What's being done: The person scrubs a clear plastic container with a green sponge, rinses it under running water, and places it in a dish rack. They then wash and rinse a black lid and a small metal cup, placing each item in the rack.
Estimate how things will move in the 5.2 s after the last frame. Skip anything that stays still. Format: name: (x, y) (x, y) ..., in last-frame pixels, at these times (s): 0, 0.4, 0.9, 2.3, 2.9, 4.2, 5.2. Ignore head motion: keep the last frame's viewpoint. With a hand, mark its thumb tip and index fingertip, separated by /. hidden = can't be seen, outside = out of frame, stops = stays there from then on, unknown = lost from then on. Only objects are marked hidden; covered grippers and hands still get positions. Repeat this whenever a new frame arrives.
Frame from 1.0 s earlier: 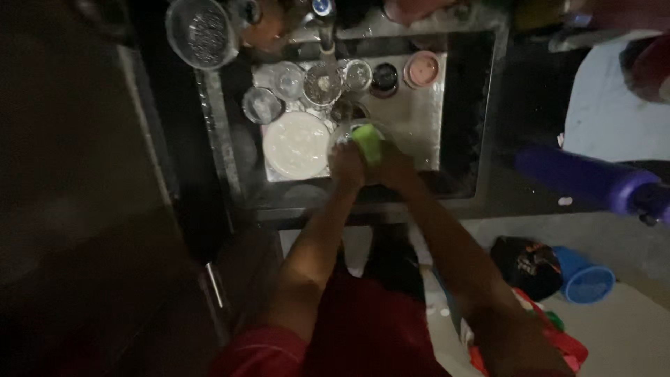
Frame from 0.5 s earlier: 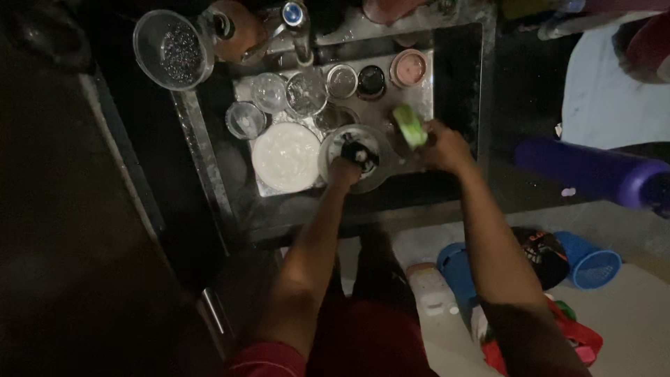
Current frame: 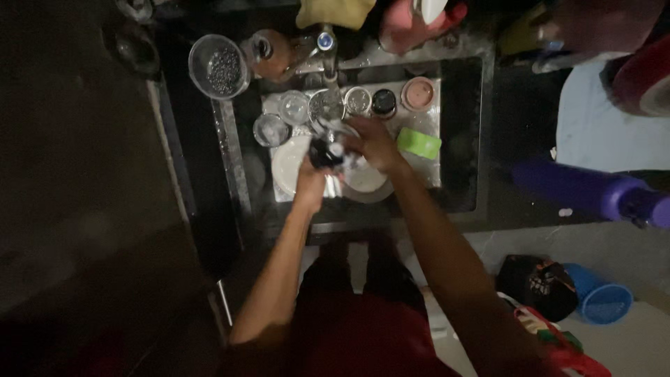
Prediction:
round black lid: (329, 150) (325, 113) (326, 106) (347, 110) (332, 106) (364, 86) (352, 89)
bunch of metal spoons: hidden (285, 108) hidden (298, 111) (286, 129) (343, 128) (312, 104)
left hand: (336, 169)/(329, 149) (295, 109)/(306, 118) (304, 99)/(333, 90) (321, 101)/(319, 99) (291, 123)/(307, 117) (348, 120)/(346, 102) (321, 92)/(323, 91)
right hand: (339, 138)/(339, 130) (322, 91)/(317, 88) (332, 127)/(328, 108) (349, 95)/(347, 81) (339, 92)/(332, 99) (355, 93)/(357, 85) (347, 92)/(346, 93)

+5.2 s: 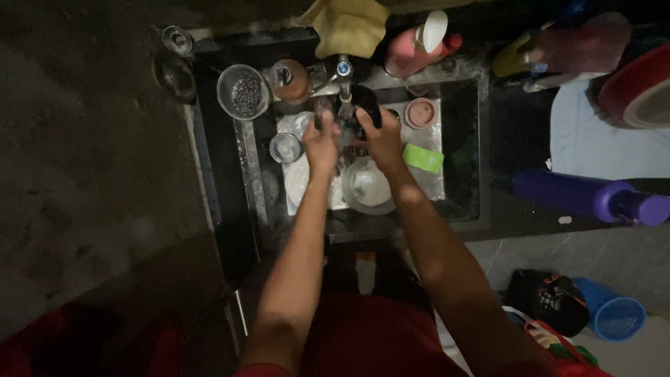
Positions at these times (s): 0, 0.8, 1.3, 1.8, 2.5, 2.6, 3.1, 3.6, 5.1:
round black lid: (362, 110) (340, 125) (343, 124) (373, 124) (346, 115) (340, 114) (354, 123) (385, 124) (450, 117)
bunch of metal spoons: (325, 124) (311, 146) (334, 143) (343, 150) (315, 143) (311, 144) (342, 148) (358, 147) (310, 97)
left hand: (333, 113)/(334, 113) (316, 121)/(316, 111) (333, 112)/(332, 104) (331, 107)/(347, 119) (311, 112)/(321, 104) (298, 113)/(314, 105) (328, 112)/(339, 106) (338, 108)/(355, 104) (306, 97)/(310, 85)
right hand: (357, 112)/(356, 113) (355, 110)/(347, 110) (356, 143)/(347, 124) (382, 125)/(375, 117) (365, 106)/(351, 105) (363, 100)/(344, 104) (359, 127)/(374, 100) (393, 128)/(400, 103) (460, 136)/(482, 105)

